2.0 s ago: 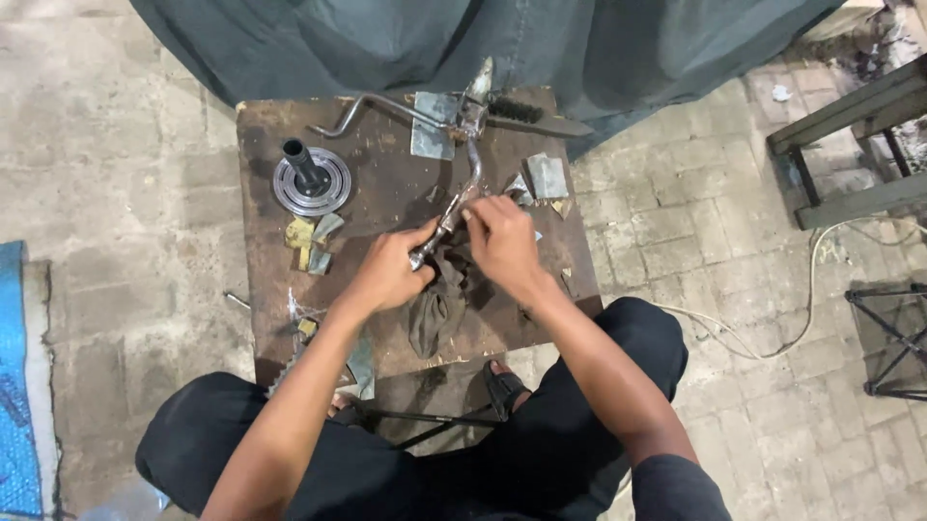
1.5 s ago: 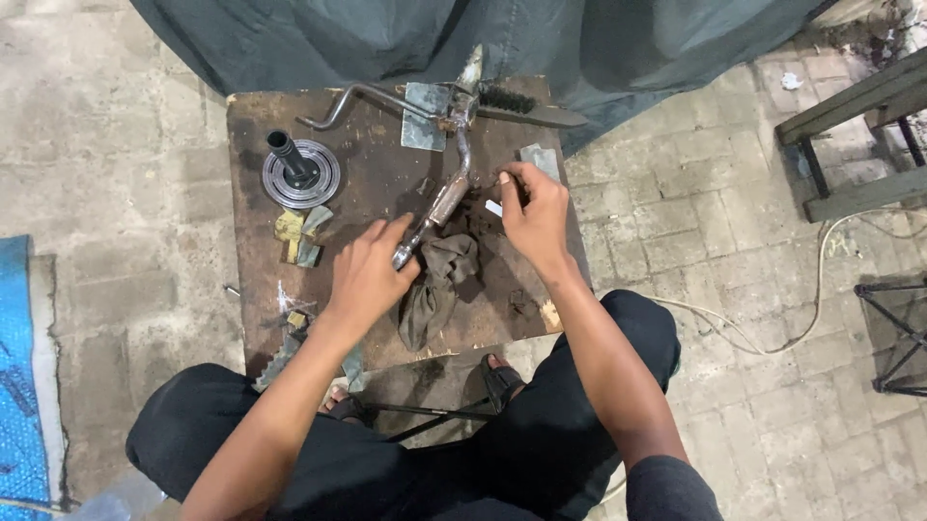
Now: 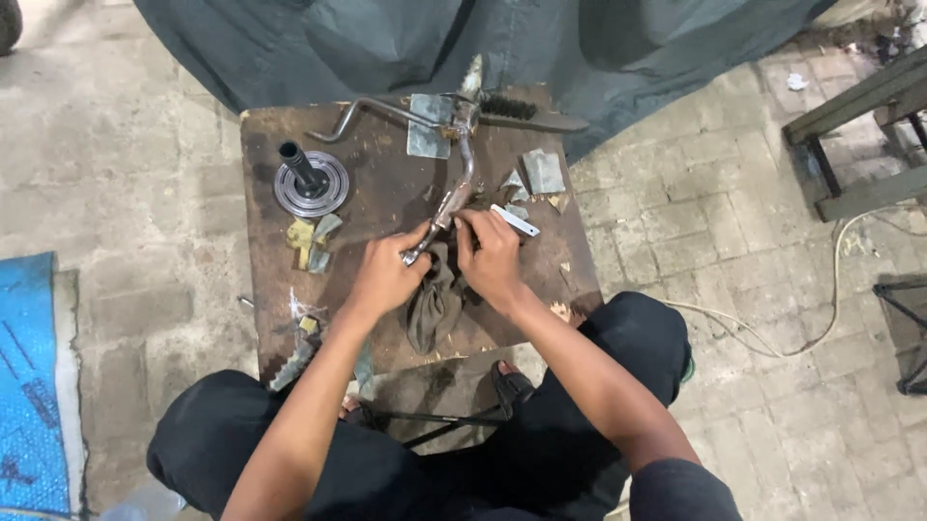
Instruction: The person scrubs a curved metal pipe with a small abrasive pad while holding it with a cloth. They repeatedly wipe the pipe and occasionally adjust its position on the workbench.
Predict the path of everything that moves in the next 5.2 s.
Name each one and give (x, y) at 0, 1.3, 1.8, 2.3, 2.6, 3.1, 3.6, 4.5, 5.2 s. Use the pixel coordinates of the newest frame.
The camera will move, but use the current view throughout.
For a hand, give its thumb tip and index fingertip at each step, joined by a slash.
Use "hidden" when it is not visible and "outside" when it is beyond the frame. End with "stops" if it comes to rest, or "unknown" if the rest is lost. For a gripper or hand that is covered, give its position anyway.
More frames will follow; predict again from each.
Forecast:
small abrasive pad: (456, 217) (466, 201) (469, 199) (470, 200) (468, 201) (471, 196) (465, 199) (456, 218) (454, 221)
right hand: (459, 218)/(454, 218) (465, 207)/(462, 209) (471, 200)/(464, 204) (474, 204)/(468, 205) (470, 205)/(465, 207) (475, 197)/(468, 200) (466, 204)/(464, 209) (456, 224)/(456, 237) (456, 221)/(449, 221)

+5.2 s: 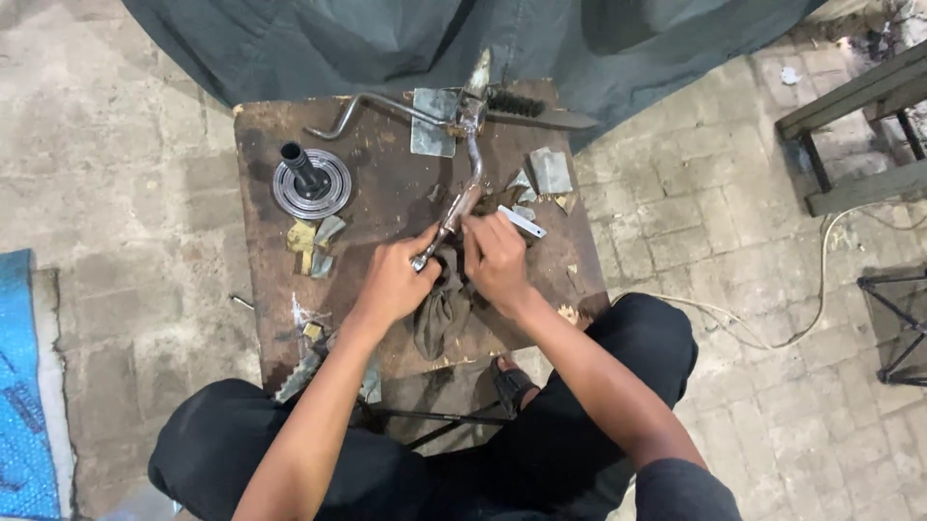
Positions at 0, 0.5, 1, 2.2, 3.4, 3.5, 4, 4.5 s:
small abrasive pad: (465, 220) (455, 228) (453, 231) (456, 240) (466, 223) stops
right hand: (467, 221)/(461, 220) (461, 227)/(451, 224) (460, 232)/(450, 229) (459, 245)/(452, 250) (466, 231)/(458, 231) stops

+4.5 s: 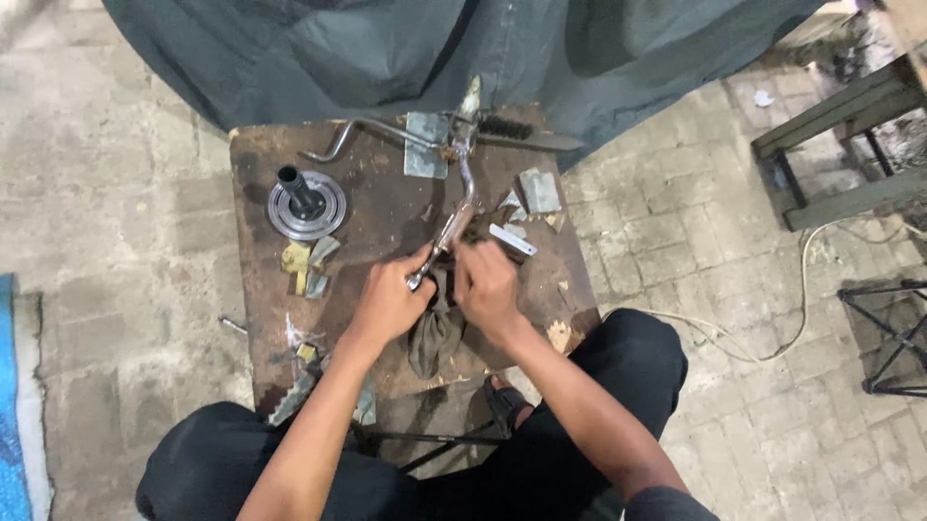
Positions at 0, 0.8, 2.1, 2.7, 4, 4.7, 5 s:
small abrasive pad: (456, 245) (460, 243) (473, 223) (472, 219) (463, 242) (468, 229) (476, 220)
right hand: (459, 250)/(454, 251) (462, 248)/(454, 248) (475, 228)/(468, 231) (473, 225)/(467, 232) (462, 250)/(457, 256) (467, 240)/(468, 251) (477, 226)/(475, 233)

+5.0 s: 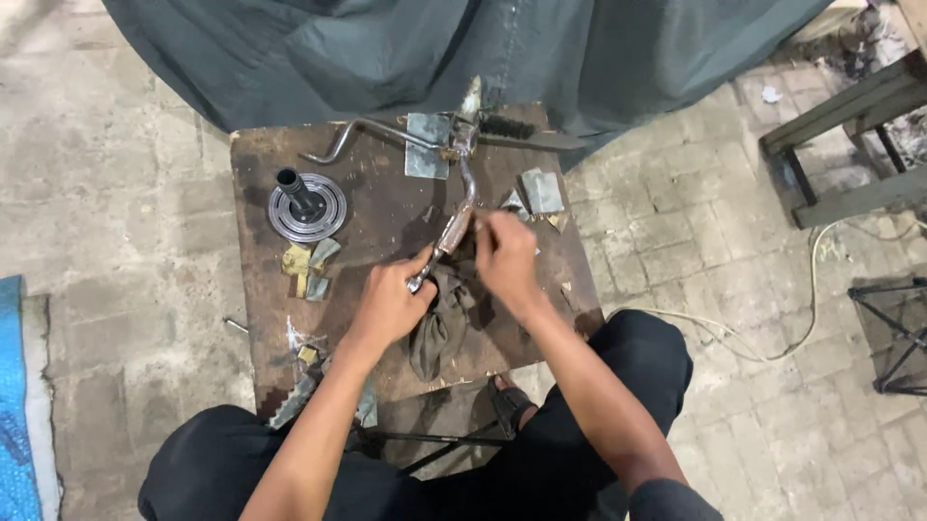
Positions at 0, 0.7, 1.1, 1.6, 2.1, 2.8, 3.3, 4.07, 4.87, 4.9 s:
small abrasive pad: (477, 214) (460, 243) (465, 228) (462, 238) (464, 236) (469, 230) (461, 246) (477, 211) (461, 242) (466, 235)
right hand: (477, 220)/(476, 227) (458, 251)/(456, 262) (468, 240)/(466, 250) (462, 244)/(457, 256) (463, 242)/(458, 255) (470, 240)/(466, 252) (462, 249)/(456, 263) (473, 228)/(474, 246) (466, 245)/(465, 258) (469, 242)/(468, 255)

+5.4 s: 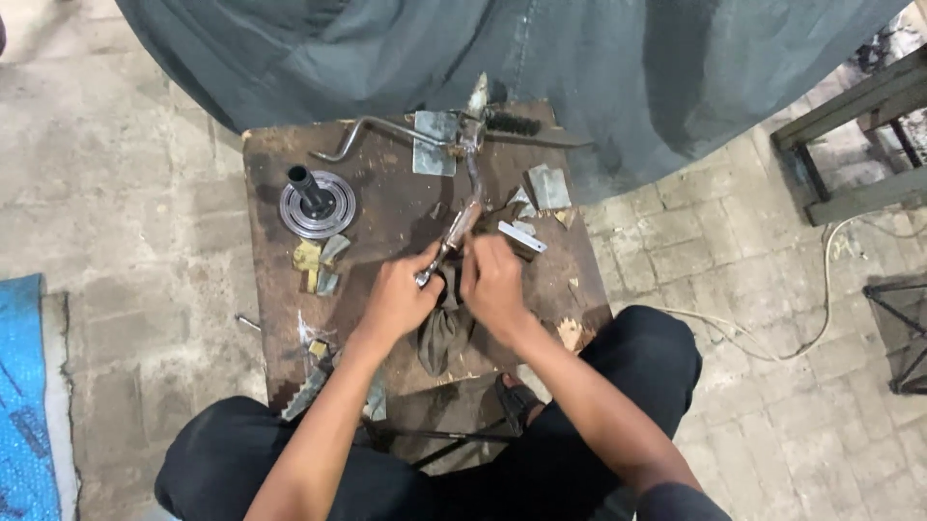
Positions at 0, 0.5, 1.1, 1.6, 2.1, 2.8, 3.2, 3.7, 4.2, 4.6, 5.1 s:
small abrasive pad: (469, 237) (481, 219) (479, 220) (472, 238) (472, 239) (486, 217) (480, 212) (483, 210) (483, 210) (479, 211) (484, 203)
right hand: (467, 247)/(465, 256) (482, 229)/(478, 239) (480, 230)/(477, 241) (469, 244)/(471, 259) (469, 247)/(465, 253) (482, 232)/(482, 242) (483, 220)/(478, 229) (486, 207)/(482, 222) (486, 207)/(482, 218) (481, 211)/(477, 223) (485, 200)/(482, 212)

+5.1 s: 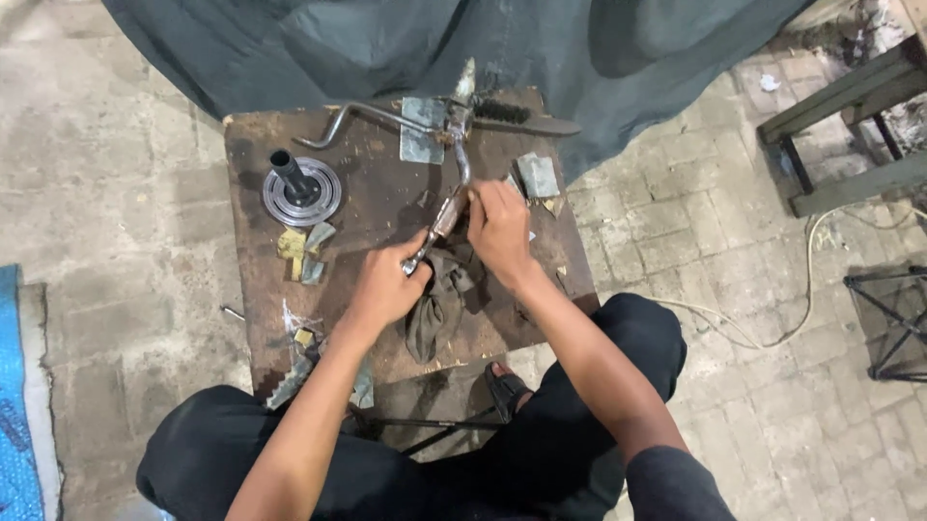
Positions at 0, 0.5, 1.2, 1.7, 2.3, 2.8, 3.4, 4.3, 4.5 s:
small abrasive pad: (472, 188) (471, 202) (469, 205) (453, 229) (454, 227) (460, 229) (446, 255) (456, 261) (445, 260)
right hand: (474, 185)/(470, 197) (471, 204)/(467, 210) (472, 208)/(466, 209) (455, 232)/(451, 234) (457, 229)/(451, 229) (466, 231)/(462, 228) (457, 261)/(452, 259) (467, 274)/(463, 270) (457, 273)/(453, 266)

